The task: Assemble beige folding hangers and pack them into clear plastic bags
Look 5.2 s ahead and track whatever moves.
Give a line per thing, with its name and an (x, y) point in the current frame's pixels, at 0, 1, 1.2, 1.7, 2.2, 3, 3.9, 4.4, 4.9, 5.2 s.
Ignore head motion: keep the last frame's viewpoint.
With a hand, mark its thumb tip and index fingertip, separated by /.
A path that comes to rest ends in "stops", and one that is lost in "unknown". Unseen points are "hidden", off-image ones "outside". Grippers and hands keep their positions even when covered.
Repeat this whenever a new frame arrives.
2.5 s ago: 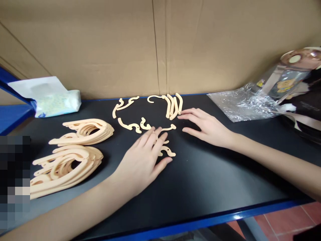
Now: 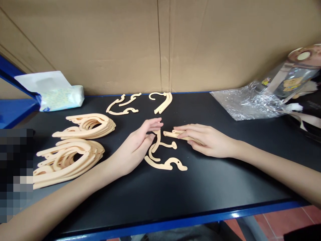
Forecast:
beige hanger hook: (161, 144) (158, 147) (170, 153) (176, 155) (177, 155) (171, 155) (167, 158) (165, 159) stops
beige grooved hanger arm: (180, 132) (181, 129) (180, 128) (179, 127) (178, 128) (177, 127) (178, 125) (184, 125) (190, 136) (185, 141)
beige grooved hanger arm: (178, 136) (185, 135) (185, 134) (185, 133) (184, 134) (183, 133) (179, 135) stops
beige notched hanger end piece: (158, 139) (159, 146) (164, 152) (170, 144) (172, 143) (167, 139) (168, 143) (171, 149) (168, 151) (168, 151)
beige notched hanger end piece: (167, 165) (167, 165) (169, 167) (169, 172) (168, 166) (166, 164) (166, 162) (148, 175) stops
left hand: (154, 133)/(162, 121) (153, 137)/(154, 130) (168, 165)/(168, 148) (174, 172)/(174, 153) (168, 163)/(176, 154) (163, 159)/(170, 150) (159, 154)/(170, 148) (160, 150)/(171, 146) (168, 145)/(166, 133) (172, 151)/(165, 144)
right hand: (190, 142)/(176, 140) (188, 141)/(183, 140) (188, 140)/(184, 139) (188, 140)/(184, 139) (188, 140)/(181, 138) (188, 139)/(177, 135) (186, 135)/(176, 126) (191, 128)/(189, 128) (193, 136)/(186, 135) (190, 141)/(183, 136)

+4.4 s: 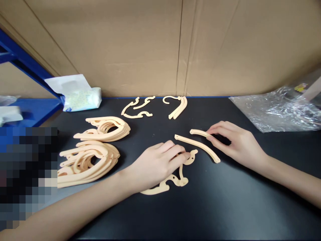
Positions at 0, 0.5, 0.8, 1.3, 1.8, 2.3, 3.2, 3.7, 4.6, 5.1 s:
beige hanger hook: (181, 169) (181, 169) (181, 169) (181, 169) (181, 169) (181, 169) (186, 164) (202, 124) (212, 138) (206, 146)
beige grooved hanger arm: (204, 134) (213, 146) (207, 150) (201, 154) (200, 160) (160, 160) (175, 160) (178, 166) (194, 168) (170, 164)
left hand: (177, 159)/(188, 156) (188, 157)/(186, 143) (192, 163)/(183, 153) (183, 156)/(174, 160) (191, 165)/(186, 167) (171, 161)/(190, 155) (180, 168)/(185, 162) (181, 172)/(190, 166) (197, 174)/(190, 168) (186, 169)/(187, 173)
right hand: (210, 137)/(208, 137) (215, 148)/(206, 145) (211, 153)/(203, 146) (209, 158)/(206, 152) (210, 163)/(207, 161) (207, 154)/(203, 146) (199, 181)/(199, 176) (213, 141)/(210, 141) (205, 163)/(206, 159) (201, 173)/(206, 169)

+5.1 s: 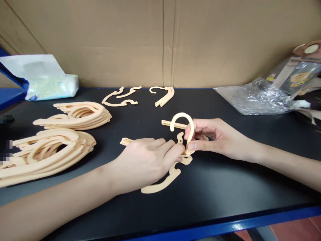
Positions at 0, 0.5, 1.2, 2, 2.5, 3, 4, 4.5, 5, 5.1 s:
beige hanger hook: (190, 122) (205, 117) (167, 96) (181, 107) (184, 110) (192, 121) (186, 107) (187, 103) stops
beige grooved hanger arm: (153, 147) (175, 144) (157, 126) (149, 140) (149, 142) (150, 147) (154, 138) (177, 127) (174, 131) (174, 131)
beige grooved hanger arm: (179, 126) (179, 126) (184, 122) (196, 135) (186, 142) (188, 143) (192, 135) (205, 115) (220, 115) (220, 115)
left hand: (171, 151)/(172, 156) (176, 148)/(178, 141) (165, 122)/(165, 132) (174, 135)/(173, 144) (174, 137)/(174, 146) (179, 145)/(175, 161) (173, 134)/(180, 138) (166, 137)/(171, 127) (170, 141)/(176, 132) (171, 143)/(175, 136)
right hand: (185, 149)/(191, 145) (187, 141)/(188, 141) (194, 121)/(190, 125) (189, 141)/(182, 134) (187, 146)/(182, 140) (186, 147)/(184, 141) (185, 138)/(184, 136) (199, 115)/(206, 120) (189, 134)/(183, 130) (189, 137)/(181, 133)

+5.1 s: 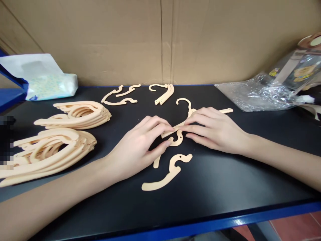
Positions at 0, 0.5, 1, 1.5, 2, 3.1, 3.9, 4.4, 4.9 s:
beige hanger hook: (188, 101) (188, 101) (188, 101) (188, 101) (190, 95) (225, 100) (216, 99) (205, 107) (204, 108)
beige grooved hanger arm: (174, 129) (174, 129) (174, 129) (177, 128) (179, 136) (182, 142) (181, 142) (179, 141) (179, 144)
beige grooved hanger arm: (220, 112) (220, 112) (220, 112) (220, 112) (217, 109) (227, 110) (228, 117) (225, 117) (224, 116)
beige notched hanger end piece: (170, 143) (169, 150) (171, 152) (157, 137) (156, 137) (163, 149) (163, 145) (164, 144) (162, 147)
left hand: (171, 141)/(175, 134) (177, 154)/(176, 145) (177, 158)/(183, 144) (156, 138)/(158, 144) (171, 139)/(151, 145) (175, 156)/(158, 154) (174, 154)/(156, 151) (173, 150)/(154, 151) (173, 152)/(153, 152)
right hand: (189, 135)/(181, 131) (188, 144)/(184, 143) (189, 146)/(191, 149) (188, 129)/(181, 122) (190, 129)/(187, 133) (188, 144)/(182, 141) (189, 144)/(180, 140) (190, 144)/(180, 141) (189, 146)/(181, 146)

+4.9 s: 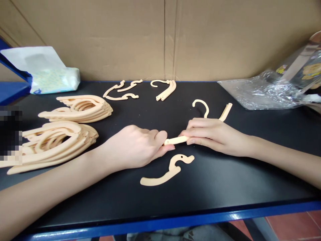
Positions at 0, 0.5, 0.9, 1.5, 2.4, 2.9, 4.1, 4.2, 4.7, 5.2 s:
beige hanger hook: (205, 104) (205, 108) (200, 96) (192, 100) (165, 115) hidden (145, 113) stops
beige grooved hanger arm: (179, 140) (178, 140) (182, 127) (178, 130) (153, 113) (139, 102) (125, 115) stops
beige grooved hanger arm: (225, 113) (226, 112) (226, 106) (221, 107) (189, 126) (173, 123) (166, 138) (165, 138) (165, 139) (167, 141)
beige notched hanger end piece: (162, 142) (160, 145) (125, 114) (171, 120) (146, 107) (142, 103) (135, 106) (135, 106) (137, 104) (138, 104)
beige notched hanger end piece: (170, 173) (170, 173) (170, 173) (170, 173) (168, 177) (179, 178) (194, 131) (195, 132) (191, 135) (187, 139)
left hand: (172, 147)/(153, 147) (173, 145)/(154, 145) (161, 130)/(163, 131) (166, 134)/(170, 127) (168, 133)/(169, 124) (152, 122)/(160, 117) (169, 140)/(174, 135) (168, 139)/(172, 138) (171, 143)/(176, 137) (173, 144)/(168, 148)
right hand: (189, 142)/(181, 142) (187, 142)/(181, 143) (186, 129)/(188, 128) (190, 125)/(181, 118) (186, 162)/(174, 151) (186, 157)/(177, 159) (190, 131)/(185, 133) (189, 131)/(181, 130) (192, 132)/(185, 133) (188, 139)/(175, 132)

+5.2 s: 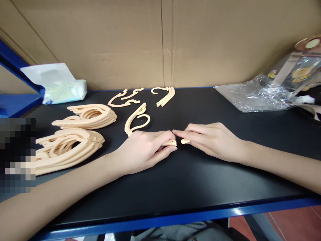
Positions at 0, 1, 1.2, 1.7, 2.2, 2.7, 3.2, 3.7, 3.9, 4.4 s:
beige hanger hook: (148, 118) (147, 119) (148, 119) (149, 119) (149, 119) (148, 119) (147, 120) (153, 126) (154, 128) (157, 128)
beige grooved hanger arm: (129, 120) (129, 121) (130, 120) (131, 121) (131, 121) (129, 119) (130, 121) (137, 125) stops
beige grooved hanger arm: (167, 143) (168, 143) (169, 143) (169, 144) (170, 145) (174, 145) (175, 147) (177, 146) stops
beige notched hanger end piece: (140, 110) (140, 111) (141, 111) (141, 111) (141, 111) (140, 110) (142, 111) (152, 117) (154, 120) (156, 119)
beige notched hanger end piece: (186, 141) (194, 140) (194, 140) (194, 140) (196, 141) (199, 141) (187, 141) (186, 147) stops
left hand: (173, 146)/(168, 150) (175, 147)/(173, 146) (175, 147)/(173, 146) (175, 148)/(173, 147) (175, 148)/(172, 148) (178, 149)/(174, 148) (178, 149)/(173, 149) (181, 149)/(174, 149) (180, 149)/(175, 149) (183, 151)/(175, 150)
right hand: (187, 141)/(175, 135) (183, 149)/(181, 147) (184, 149)/(182, 145) (185, 149)/(181, 144) (185, 149)/(183, 149) (186, 151)/(181, 151) (186, 149)/(182, 153) (190, 143)/(188, 152) (191, 142)/(186, 150) (184, 149)/(190, 151)

